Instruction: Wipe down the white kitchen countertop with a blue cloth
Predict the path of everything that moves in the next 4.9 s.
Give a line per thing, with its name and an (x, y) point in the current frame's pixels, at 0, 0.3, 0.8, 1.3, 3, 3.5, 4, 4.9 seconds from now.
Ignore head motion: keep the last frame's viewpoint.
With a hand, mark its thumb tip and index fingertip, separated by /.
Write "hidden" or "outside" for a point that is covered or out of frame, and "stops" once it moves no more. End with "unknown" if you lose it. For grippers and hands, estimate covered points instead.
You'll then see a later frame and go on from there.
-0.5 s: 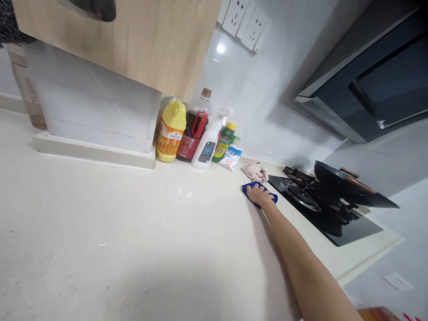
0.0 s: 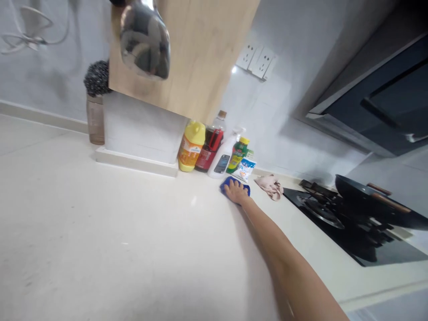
blue cloth: (235, 187) (214, 188) (177, 198) (110, 198) hidden hidden hidden hidden
right hand: (225, 185)/(230, 181) (203, 186)/(211, 181) (163, 198)/(170, 185) (84, 202)/(105, 184) unknown

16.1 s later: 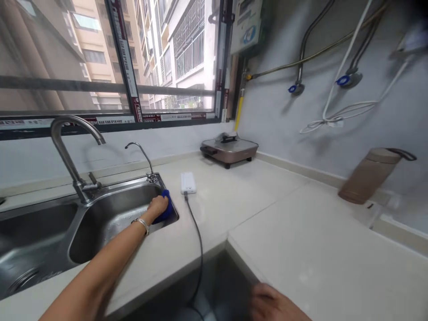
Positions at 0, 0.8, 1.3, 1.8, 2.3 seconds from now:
blue cloth: hidden (163, 237) (279, 254) (328, 234) (376, 284)

